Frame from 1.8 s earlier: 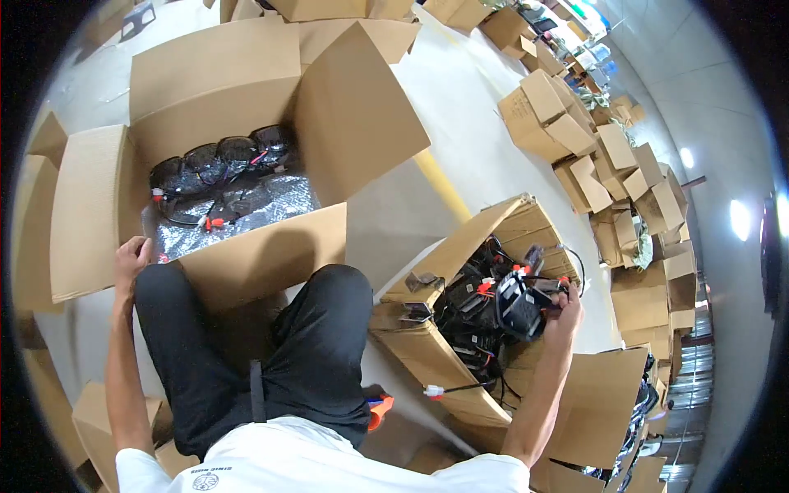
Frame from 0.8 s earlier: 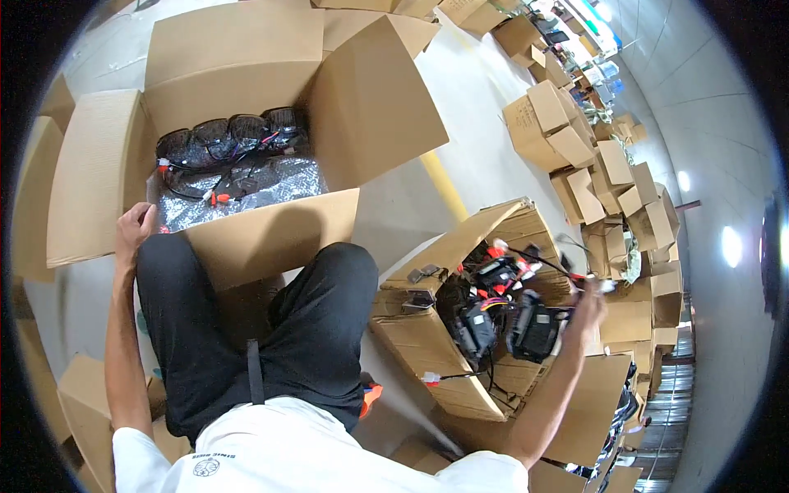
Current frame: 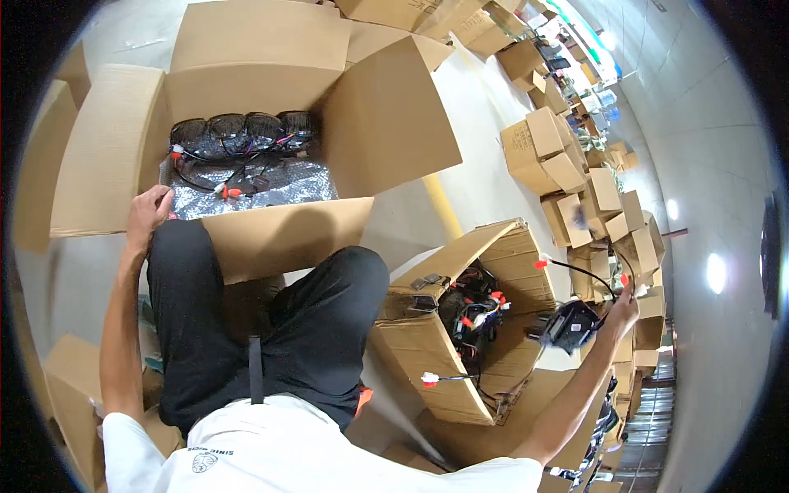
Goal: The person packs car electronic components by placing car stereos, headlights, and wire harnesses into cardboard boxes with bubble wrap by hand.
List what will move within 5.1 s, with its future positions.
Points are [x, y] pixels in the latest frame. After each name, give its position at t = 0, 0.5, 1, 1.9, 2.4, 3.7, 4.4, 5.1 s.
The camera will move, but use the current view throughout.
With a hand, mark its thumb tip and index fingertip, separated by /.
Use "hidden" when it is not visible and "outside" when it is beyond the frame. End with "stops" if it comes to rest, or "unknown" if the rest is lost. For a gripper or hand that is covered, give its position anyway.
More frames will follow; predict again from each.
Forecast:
black plastic-wrapped display unit with wires: [543, 284] [595, 244] [396, 324] hidden hidden [210, 283] [439, 15] [189, 166]
black plastic-wrapped display unit with wires: [571, 325] [677, 285] [500, 283] [362, 284] [302, 279] [121, 366] [117, 336] [74, 286]
left hand: [168, 191]/[167, 191] [228, 163]/[231, 163] [485, 233]/[504, 211] [327, 149]/[348, 144] [271, 59]/[312, 87] [70, 212]/[103, 205] [84, 301]/[94, 296] unknown
right hand: [632, 281]/[617, 287] [750, 248]/[737, 253] [655, 138]/[629, 157] [338, 114]/[372, 115] [464, 293]/[447, 280] [257, 296]/[236, 277] [475, 16]/[473, 16] [187, 175]/[205, 161]

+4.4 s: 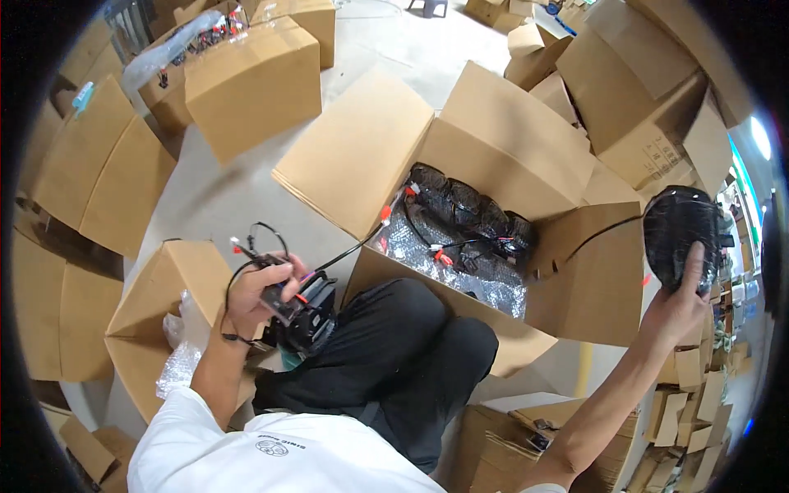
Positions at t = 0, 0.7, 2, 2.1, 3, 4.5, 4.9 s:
black plastic-wrapped display unit with wires: [682, 237] [416, 210] stops
black plastic-wrapped display unit with wires: [306, 320] [298, 288] [696, 226] [624, 217] hidden [452, 241] [452, 241]
black plastic-wrapped display unit with wires: hidden hidden [330, 275] [317, 267] [389, 213] [449, 273] [616, 257]
left hand: [285, 264]/[298, 268] [207, 255]/[218, 243] [349, 217]/[364, 221] [313, 212]/[332, 209] [322, 71]/[385, 38] [452, 289]/[434, 217] [592, 284]/[584, 174]
right hand: [704, 259]/[700, 246] [413, 218]/[432, 216] [712, 241]/[706, 220] [638, 216]/[638, 208] [448, 247]/[389, 278] [432, 394]/[428, 371] [625, 278]/[622, 245]

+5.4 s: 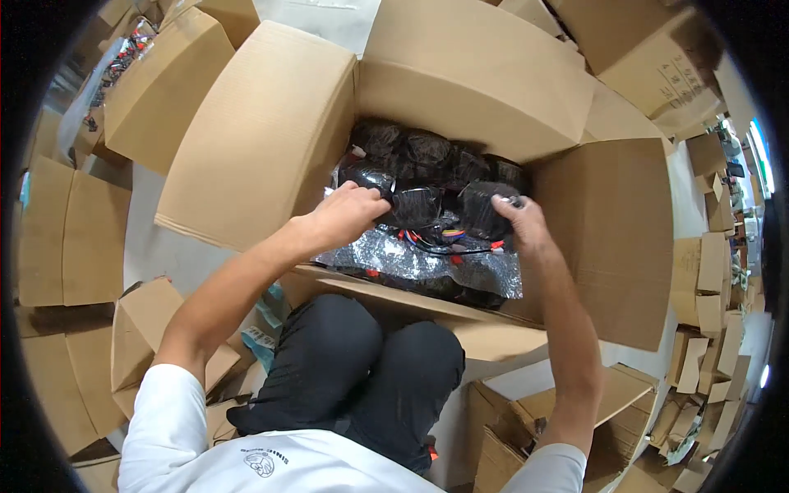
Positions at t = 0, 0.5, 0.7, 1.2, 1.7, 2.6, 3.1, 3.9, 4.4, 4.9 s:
black plastic-wrapped display unit with wires: [488, 210] [466, 221] stops
black plastic-wrapped display unit with wires: hidden hidden hidden hidden hidden hidden hidden outside [276, 392] [273, 410]
black plastic-wrapped display unit with wires: hidden hidden hidden hidden hidden hidden hidden outside [347, 438] outside
left hand: [368, 224]/[377, 209] [365, 221]/[379, 202] [346, 201]/[356, 185] [336, 209]/[333, 206] [336, 210]/[333, 205] [342, 178]/[337, 179] [342, 203]/[326, 205] [419, 392]/[489, 418] [245, 352]/[309, 358] [232, 365]/[299, 383]
right hand: [493, 195]/[492, 195] [476, 218]/[487, 217] [458, 245]/[478, 231] [545, 452]/[558, 447] [607, 471]/[595, 475] outside unknown

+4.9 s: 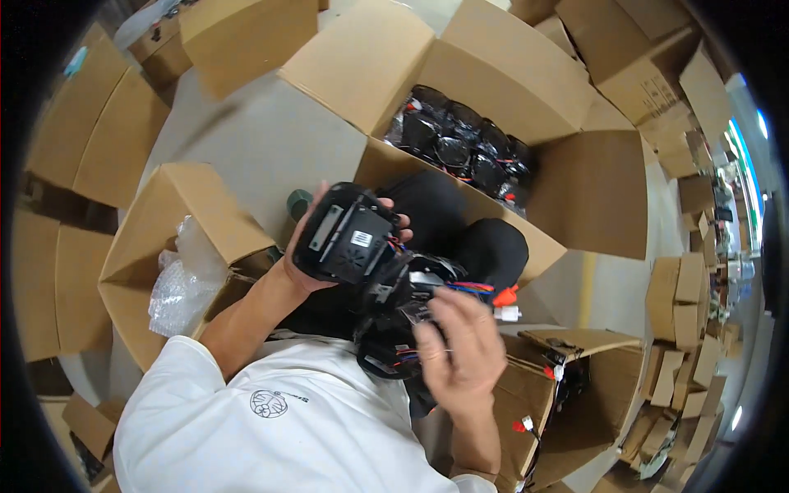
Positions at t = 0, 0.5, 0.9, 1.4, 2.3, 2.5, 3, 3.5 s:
black plastic-wrapped display unit with wires: [346, 234] [550, 183] [709, 274] [642, 199] [752, 186] hidden hidden hidden
black plastic-wrapped display unit with wires: [407, 290] [407, 290] [430, 247] [297, 233] [264, 316] [296, 306] [324, 293] [337, 280]
left hand: [325, 180]/[391, 198] [447, 137]/[475, 137] [411, 279]/[438, 234] [295, 288]/[340, 224] [313, 312]/[353, 280] [339, 299]/[366, 276] [360, 296]/[378, 281] [367, 293]/[388, 277]
right hand: [424, 323]/[438, 301] [522, 197]/[536, 175] [740, 283]/[742, 251] [694, 222]/[682, 193] unknown

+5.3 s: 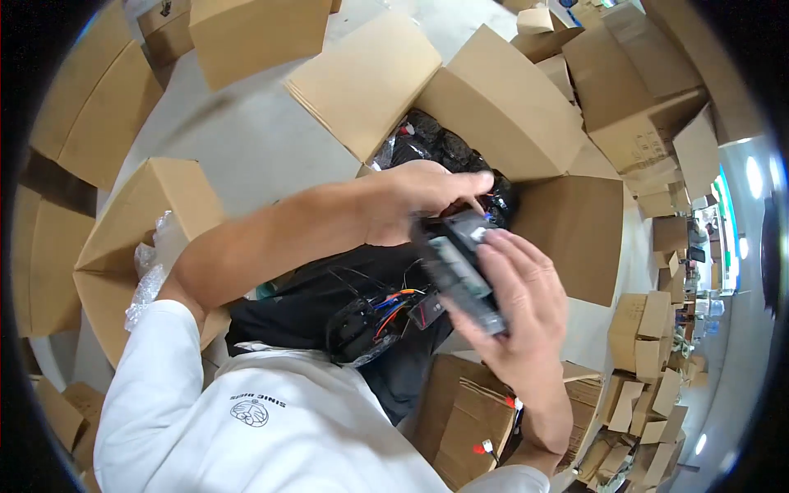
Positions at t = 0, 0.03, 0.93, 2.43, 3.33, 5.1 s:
black plastic-wrapped display unit with wires: [462, 271] [473, 284] [516, 361] [432, 157] hidden [387, 179]
black plastic-wrapped display unit with wires: [366, 328] [366, 328] [332, 343] hidden [372, 246] [583, 183]
left hand: [483, 188]/[477, 225] [486, 180]/[484, 227] [351, 265]/[345, 257] [410, 339]/[403, 334] [373, 150]/[382, 154] [441, 286]/[438, 278]
right hand: [452, 316]/[488, 248] [463, 305]/[500, 252] [533, 379]/[543, 352] [443, 167]/[442, 171] [474, 266]/[487, 224] [619, 207]/[620, 201]

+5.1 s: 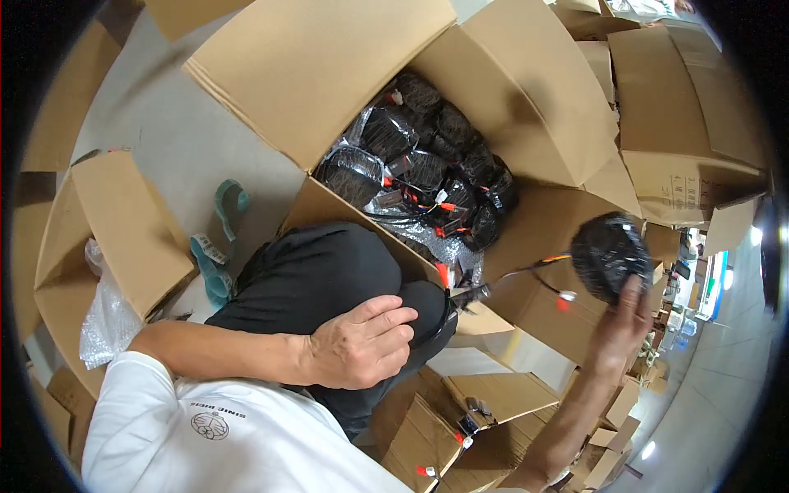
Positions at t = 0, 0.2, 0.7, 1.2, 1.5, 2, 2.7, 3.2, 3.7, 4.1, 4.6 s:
black plastic-wrapped display unit with wires: [611, 258] [617, 274] [563, 236] [398, 213] [408, 211] stops
black plastic-wrapped display unit with wires: hidden hidden hidden hidden hidden [437, 424] [560, 302] [438, 247] [452, 250] stops
left hand: [397, 355]/[394, 348] [382, 376]/[381, 367] [391, 386]/[394, 375] [396, 382]/[403, 367] [375, 383]/[370, 371] [529, 275]/[532, 323] [461, 139]/[483, 172] [336, 232]/[343, 228] [335, 296]/[345, 258] [290, 357]/[299, 346] [286, 358]/[280, 341]
right hand: [638, 289]/[642, 276] [643, 299]/[640, 286] [572, 248]/[575, 239] [423, 212]/[426, 221] [498, 235]/[498, 230] [377, 466]/[473, 377] [597, 300]/[588, 257] [445, 233]/[446, 225] [477, 296]/[482, 288] [451, 410]/[455, 404] [325, 389]/[323, 377]

